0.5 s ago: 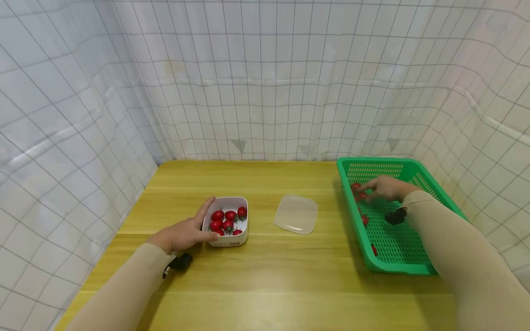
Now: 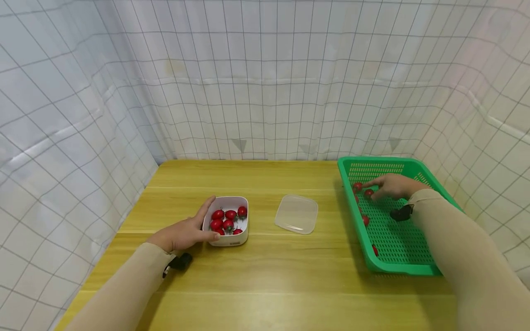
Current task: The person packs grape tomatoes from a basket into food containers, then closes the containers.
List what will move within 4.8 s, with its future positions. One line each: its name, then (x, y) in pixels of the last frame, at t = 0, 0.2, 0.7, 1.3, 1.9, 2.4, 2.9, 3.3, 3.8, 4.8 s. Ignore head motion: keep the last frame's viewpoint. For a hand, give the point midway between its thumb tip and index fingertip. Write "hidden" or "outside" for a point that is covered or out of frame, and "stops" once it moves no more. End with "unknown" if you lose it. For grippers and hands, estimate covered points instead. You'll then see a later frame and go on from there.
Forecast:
red grape tomato: (369, 194) (370, 196) (367, 197) (366, 198) (367, 197) (366, 198) (366, 198) (365, 198) (370, 193) (297, 167)
right hand: (358, 194) (360, 196) (356, 198) (356, 197) (356, 198) (356, 197) (356, 197) (356, 197) (359, 194) (285, 170)

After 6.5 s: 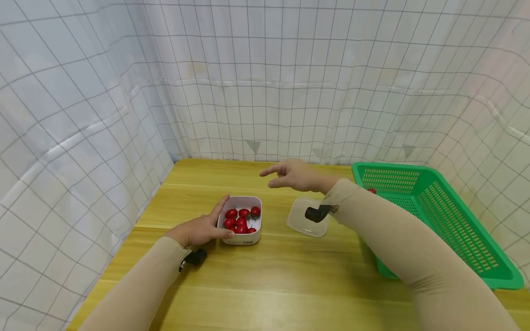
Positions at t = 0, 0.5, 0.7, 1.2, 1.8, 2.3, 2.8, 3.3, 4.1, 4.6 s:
right hand: (256, 181) (338, 162) (357, 173) (362, 191) (361, 194) stops

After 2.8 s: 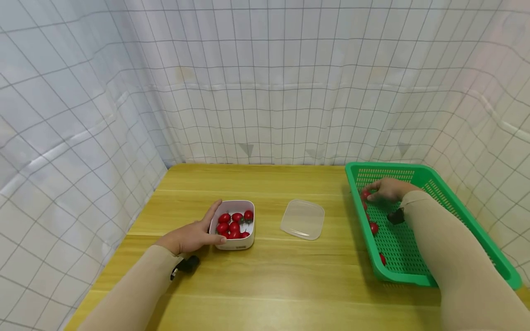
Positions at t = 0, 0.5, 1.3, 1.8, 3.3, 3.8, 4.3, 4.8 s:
red grape tomato: (364, 196) (365, 195) (365, 195) (367, 196) (268, 187) (241, 209) (240, 227) (248, 225)

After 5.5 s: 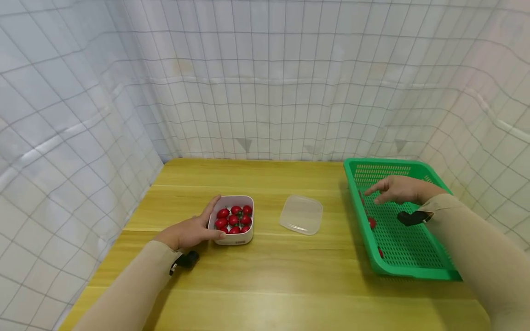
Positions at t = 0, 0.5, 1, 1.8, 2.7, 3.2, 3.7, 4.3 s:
right hand: (360, 199) (363, 220) (363, 223) stops

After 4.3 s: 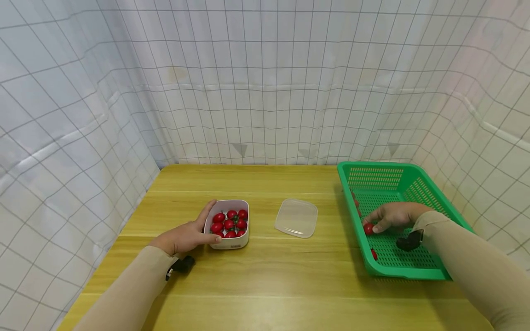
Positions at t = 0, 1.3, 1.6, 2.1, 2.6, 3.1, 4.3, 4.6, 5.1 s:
red grape tomato: (369, 229) (325, 179) (279, 179) (234, 200) (228, 208) (223, 226) stops
right hand: (359, 229) (315, 180) (269, 181) (225, 204) (217, 210) (212, 213) (364, 227) (365, 239) (363, 245)

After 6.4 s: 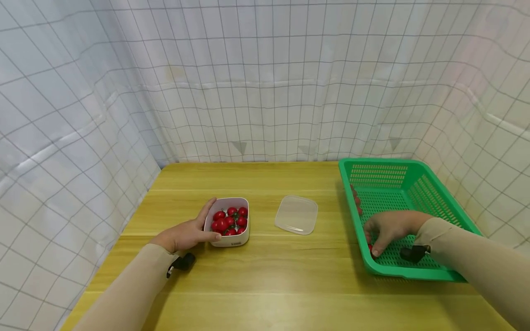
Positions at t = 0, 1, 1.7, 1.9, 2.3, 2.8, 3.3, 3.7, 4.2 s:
red grape tomato: (371, 249) (367, 238) (370, 231) (370, 230) (371, 229) (374, 211) (355, 182) (310, 174) (253, 188)
right hand: (362, 248) (357, 240) (360, 232) (360, 232) (360, 230) (364, 213) (344, 187) (300, 177) (244, 192)

